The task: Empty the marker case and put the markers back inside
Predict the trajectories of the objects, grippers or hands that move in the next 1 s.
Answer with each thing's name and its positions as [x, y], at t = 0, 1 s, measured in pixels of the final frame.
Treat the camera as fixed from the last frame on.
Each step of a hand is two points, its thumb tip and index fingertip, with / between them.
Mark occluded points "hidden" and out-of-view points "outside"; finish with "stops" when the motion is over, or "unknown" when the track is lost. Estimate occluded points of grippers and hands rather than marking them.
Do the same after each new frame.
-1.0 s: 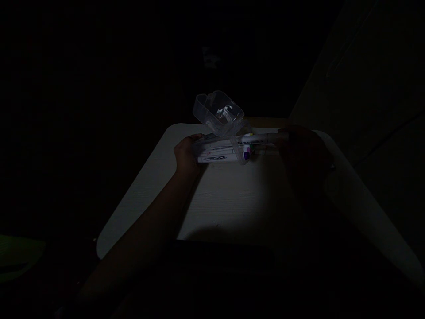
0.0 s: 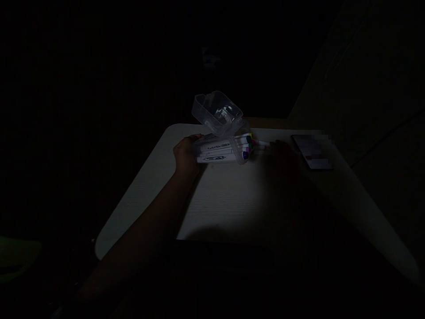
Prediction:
right hand: [268, 154]/[266, 144] [255, 169]/[248, 164]

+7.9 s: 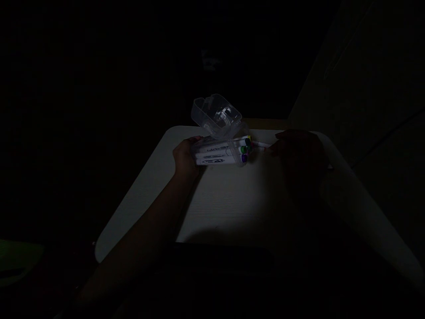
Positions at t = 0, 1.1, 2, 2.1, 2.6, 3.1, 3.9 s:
white marker with red ends: hidden [256, 160] [266, 150] [270, 150] [289, 143] [290, 139] [268, 142]
right hand: [277, 143]/[274, 137] [243, 170]/[239, 167] [282, 137]/[284, 131] [290, 133]/[293, 127] [346, 117]/[340, 120] [324, 129]/[327, 125] [292, 134]/[293, 132]

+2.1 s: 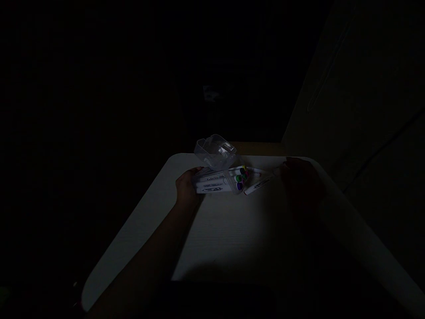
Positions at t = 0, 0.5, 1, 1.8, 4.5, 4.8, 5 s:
white marker with bright green ends: [233, 179] [233, 178] hidden hidden [240, 174] stops
white marker with red ends: [264, 180] [279, 175] [280, 172] [261, 175] [229, 181] stops
right hand: [279, 166]/[282, 160] [319, 159]/[318, 157] [306, 165]/[309, 160] [280, 169]/[281, 167] unknown

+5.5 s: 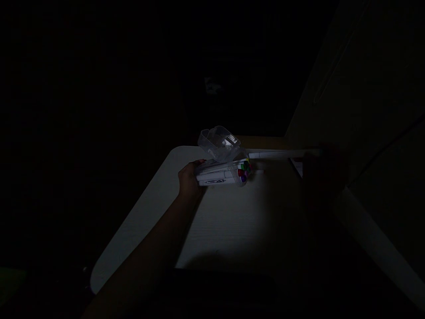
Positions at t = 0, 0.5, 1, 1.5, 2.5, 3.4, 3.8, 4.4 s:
white marker with light blue ends: [284, 154] [286, 154] [271, 156] [256, 157] [242, 157] stops
right hand: [301, 153]/[313, 146] [314, 150]/[323, 144] unknown

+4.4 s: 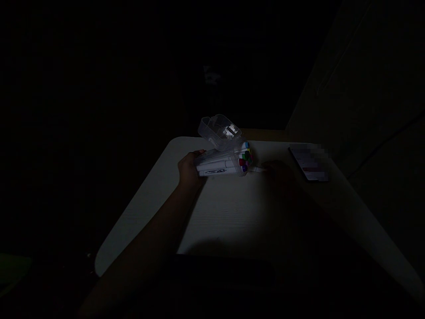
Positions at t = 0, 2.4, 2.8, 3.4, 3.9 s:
white marker with orange ends: [262, 169] hidden [269, 148] [248, 150] [241, 150]

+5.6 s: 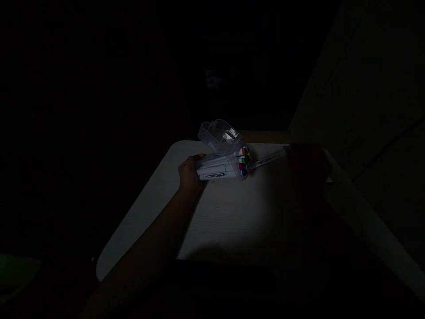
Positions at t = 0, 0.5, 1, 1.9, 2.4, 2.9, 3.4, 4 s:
clear plastic marker case: [221, 165] [222, 166] [222, 166] [222, 166] [225, 168] [229, 164] [231, 164] [245, 160]
white marker with dark green ends: hidden hidden hidden hidden hidden [253, 159] [253, 157] [266, 146]
white marker with bright green ends: [244, 159] [243, 163] [244, 163] [245, 163] [247, 167] [247, 160] [246, 158] [258, 146]
white marker with red ends: [232, 167] [234, 170] [234, 170] [234, 170] [235, 173] [233, 167] [232, 166] [245, 153]
white marker with light blue ends: hidden hidden hidden [248, 152] [252, 154] [255, 149] [257, 147] [268, 141]
white marker with orange ends: [240, 152] [241, 155] [243, 152] [246, 154] [249, 156] [250, 150] [250, 148] [262, 140]
white marker with dark blue ends: [270, 159] [270, 157] [270, 154] [235, 159] [236, 161] [238, 154] [237, 153] [254, 140]
left hand: [199, 156]/[202, 156] [199, 157]/[203, 156] [199, 157]/[203, 157] [200, 157]/[203, 157] [203, 156]/[205, 158] [204, 143]/[216, 157] [212, 147]/[217, 158] [246, 187]/[234, 161]

